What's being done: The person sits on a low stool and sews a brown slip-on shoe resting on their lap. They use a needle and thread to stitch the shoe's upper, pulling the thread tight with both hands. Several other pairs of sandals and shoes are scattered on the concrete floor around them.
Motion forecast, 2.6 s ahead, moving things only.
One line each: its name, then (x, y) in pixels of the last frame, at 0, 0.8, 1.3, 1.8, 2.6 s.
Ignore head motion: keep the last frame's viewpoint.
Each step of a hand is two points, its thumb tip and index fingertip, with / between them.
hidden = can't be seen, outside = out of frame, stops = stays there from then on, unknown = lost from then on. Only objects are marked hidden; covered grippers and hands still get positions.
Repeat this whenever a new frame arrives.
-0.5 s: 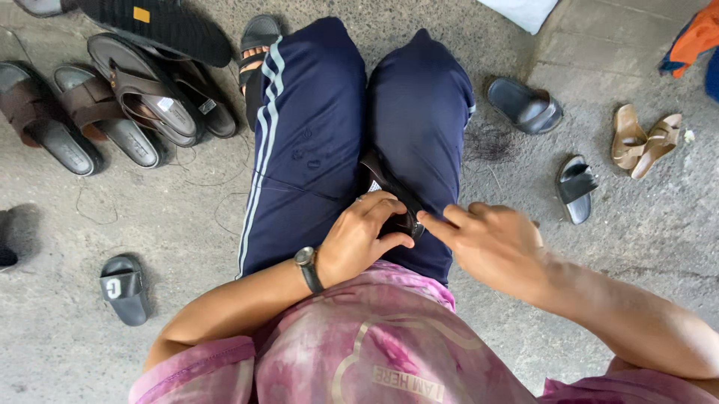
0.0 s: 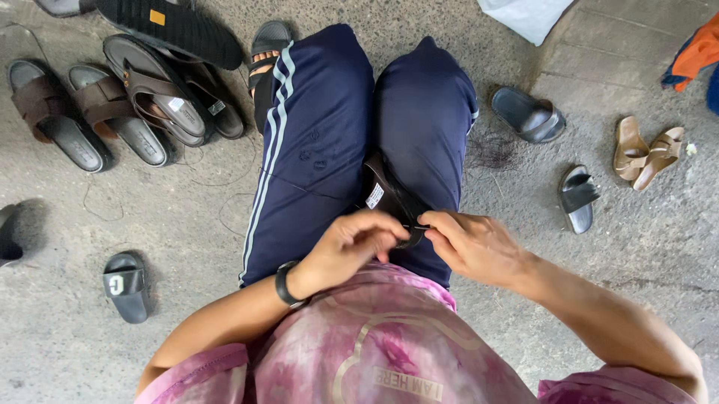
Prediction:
stitching needle with wooden handle: (425, 227) (448, 241) (447, 242) (560, 225) (429, 226)
dark sewing thread: (409, 228) (417, 234) (408, 241) (435, 224) hidden
left hand: (398, 242)/(404, 241) (411, 256)/(409, 203) (400, 258)/(412, 209) (332, 178)/(331, 187) (354, 154)/(350, 198)
right hand: (430, 235)/(423, 224) (435, 252)/(433, 245) (420, 244)/(411, 243) (608, 174)/(613, 185) (424, 210)/(402, 207)

